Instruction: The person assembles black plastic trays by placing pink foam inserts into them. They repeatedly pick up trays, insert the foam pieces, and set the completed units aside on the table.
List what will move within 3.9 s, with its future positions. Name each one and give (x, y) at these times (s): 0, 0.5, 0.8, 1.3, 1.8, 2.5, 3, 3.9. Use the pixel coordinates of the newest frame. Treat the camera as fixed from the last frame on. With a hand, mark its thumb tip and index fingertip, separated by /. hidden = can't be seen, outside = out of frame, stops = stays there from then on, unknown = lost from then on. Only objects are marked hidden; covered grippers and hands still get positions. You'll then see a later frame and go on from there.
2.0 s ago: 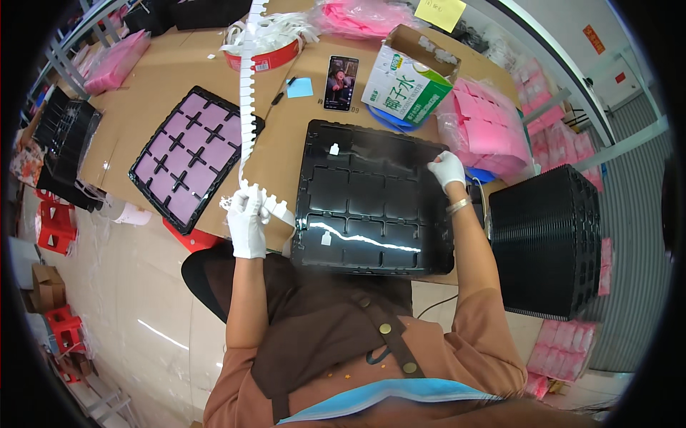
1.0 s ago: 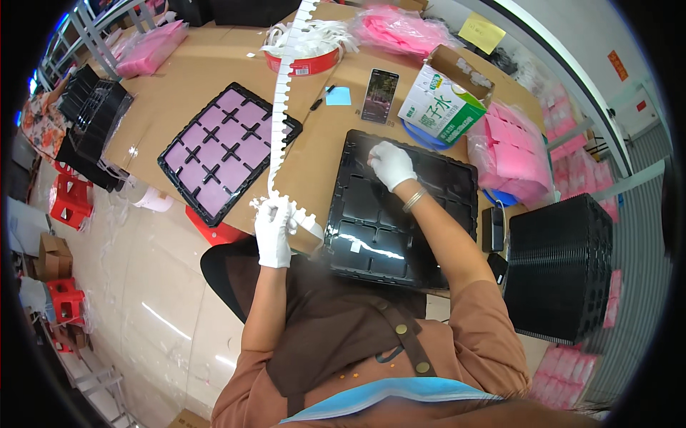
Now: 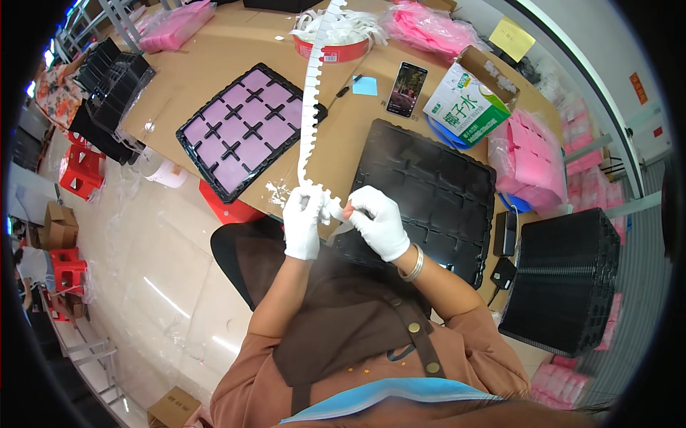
long white strip of adhesive tabs: (309, 118) (311, 118) (314, 125) (331, 129) (346, 123) (305, 120) (306, 122) (300, 125)
small white adhesive tab: (341, 213) (393, 149) (393, 150) (393, 150) (393, 150) (394, 152) (392, 152) hidden
left hand: (316, 190)/(317, 191) (309, 191)/(309, 194) (326, 191)/(327, 196) (350, 199)/(351, 204) (363, 212)/(363, 212) (311, 211)/(313, 214) (312, 208)/(314, 211) (306, 211)/(308, 214)
right hand: (349, 214)/(350, 207) (391, 147)/(396, 141) (344, 206)/(348, 201) (469, 248)/(469, 247) (467, 269)/(470, 269) (397, 151)/(396, 151) (398, 147)/(399, 149) (433, 131)/(430, 132)

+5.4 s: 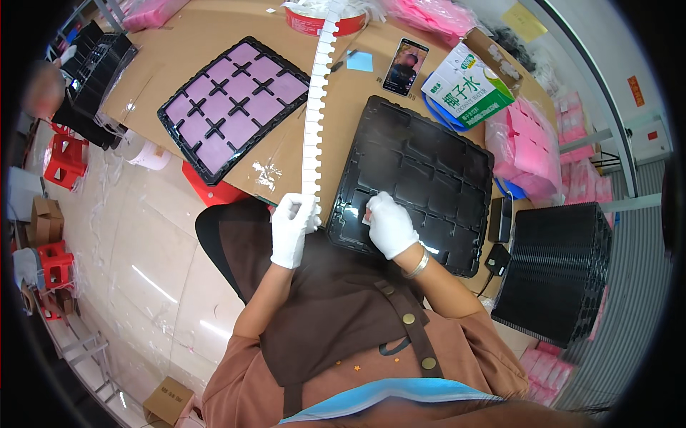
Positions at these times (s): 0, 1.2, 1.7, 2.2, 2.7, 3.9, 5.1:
long white strip of adhesive tabs: (314, 112) (327, 59) (337, 58) stops
pink foam insert sheet: hidden (529, 146) (522, 143) (426, 183) (432, 184) (418, 191) (426, 191)
left hand: (311, 199)/(311, 202) (279, 173)/(262, 156) (449, 179)/(462, 192) (378, 180)/(377, 172) (378, 177)/(365, 140) (414, 165)/(412, 136) (371, 214)/(378, 176)
right hand: (374, 216)/(373, 217) (520, 150)/(523, 149) (482, 199)/(480, 195) (470, 210)/(471, 205) (467, 236)/(468, 231) (475, 153)/(470, 149) (459, 244)/(468, 221)

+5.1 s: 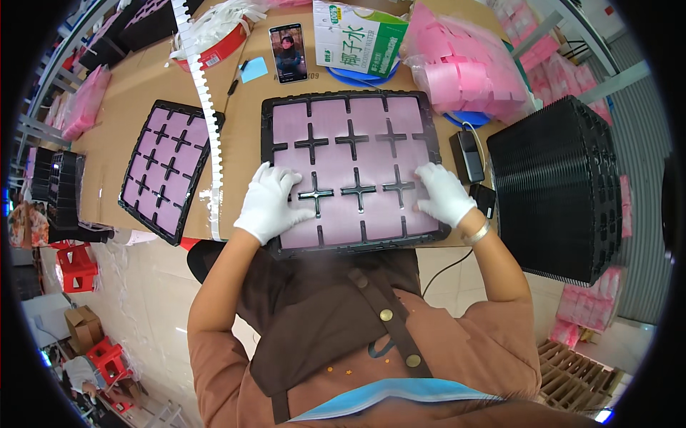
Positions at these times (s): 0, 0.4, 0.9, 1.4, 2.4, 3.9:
long white strip of adhesive tabs: (211, 120) (211, 120) (211, 120) (211, 120) (211, 120) (187, 133)
black plastic tray: (353, 169) (353, 169) (340, 173) (195, 158) (164, 166) (164, 167)
pink foam insert sheet: (353, 169) (350, 171) (350, 168) (206, 152) (167, 164) (164, 167)
left hand: (307, 215)/(297, 177) (317, 272)/(307, 233) (275, 212)/(267, 206) (187, 257)/(172, 250) (164, 223)/(160, 232) (223, 177)/(232, 179)
right hand: (421, 206)/(421, 177) (413, 269)/(419, 224) (446, 178)/(451, 177) (391, 157)/(389, 149) (339, 193)/(347, 203) (300, 127)/(303, 122)

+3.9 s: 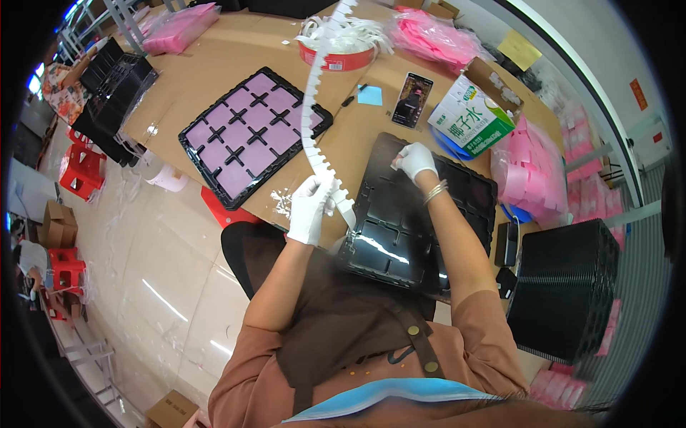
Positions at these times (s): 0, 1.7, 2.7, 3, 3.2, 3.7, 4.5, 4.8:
long white strip of adhesive tabs: (307, 120) (320, 129) (335, 136) (305, 124) (320, 121) (309, 110) (333, 129) (333, 129)
small white adhesive tab: hidden (421, 200) (475, 196) stops
small white adhesive tab: hidden hidden (396, 223) (461, 277) (458, 277) (471, 241) hidden hidden
left hand: (329, 177)/(334, 182) (349, 183)/(352, 183) (355, 189)/(359, 188) (323, 186)/(326, 178) (334, 188)/(337, 180) (325, 187)/(328, 187) (359, 242)/(356, 225) (361, 243)/(362, 230)
right hand: (393, 166)/(397, 162) (428, 207)/(430, 205) (411, 220)/(413, 220) (468, 272)/(467, 271) (467, 271)/(467, 272) (476, 238)/(478, 239) (477, 197)/(477, 196) (478, 197)/(479, 200)

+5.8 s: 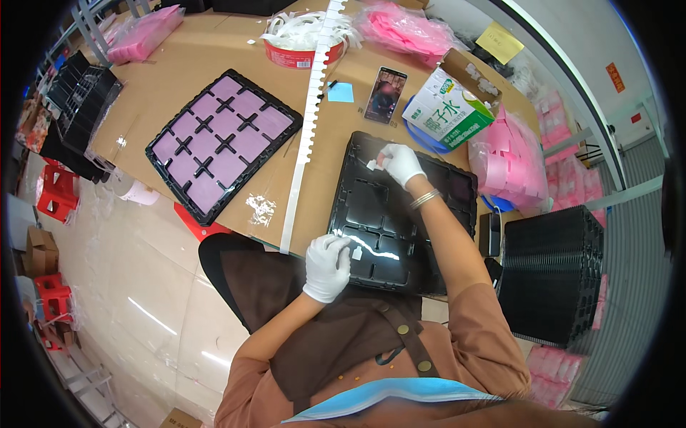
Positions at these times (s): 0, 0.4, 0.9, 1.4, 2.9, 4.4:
pink foam insert sheet: hidden hidden hidden hidden (526, 155) (415, 216)
left hand: (346, 249)/(348, 241) (346, 250)/(349, 242) (346, 250)/(349, 241) (344, 250)/(346, 240) (403, 234)/(407, 224) (349, 246)/(335, 211)
right hand: (377, 162)/(377, 163) (375, 159)/(379, 159) (375, 242)/(372, 243) (367, 247)/(363, 246) (514, 177)/(515, 173) (456, 262)/(456, 267)

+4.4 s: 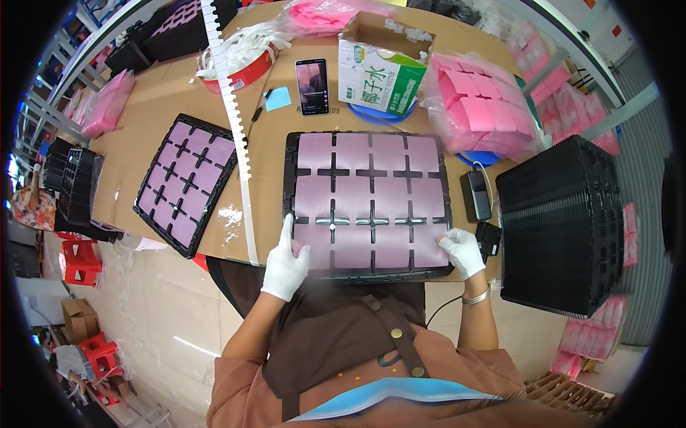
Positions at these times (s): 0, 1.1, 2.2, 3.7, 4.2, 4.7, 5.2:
long white strip of adhesive tabs: (238, 131) (238, 131) (238, 131) (238, 131) (235, 114) (178, 134) (185, 134)
black plastic tray: (369, 204) (369, 204) (369, 204) (175, 181) (197, 174) (188, 178) (188, 178)
pink foam insert sheet: (370, 200) (369, 205) (369, 207) (173, 182) (196, 175) (188, 178) (188, 178)
left hand: (308, 248)/(288, 217) (343, 181)/(328, 158) (309, 262)/(304, 223) (170, 266)/(160, 262) (187, 234)/(176, 237) (231, 187)/(233, 184) (256, 188)/(261, 181)
right hand: (438, 237)/(441, 242) (429, 145)/(427, 142) (438, 256)/(437, 225) (306, 166)/(307, 168) (261, 167)/(259, 164) (258, 192)/(258, 190) (289, 192)/(289, 191)

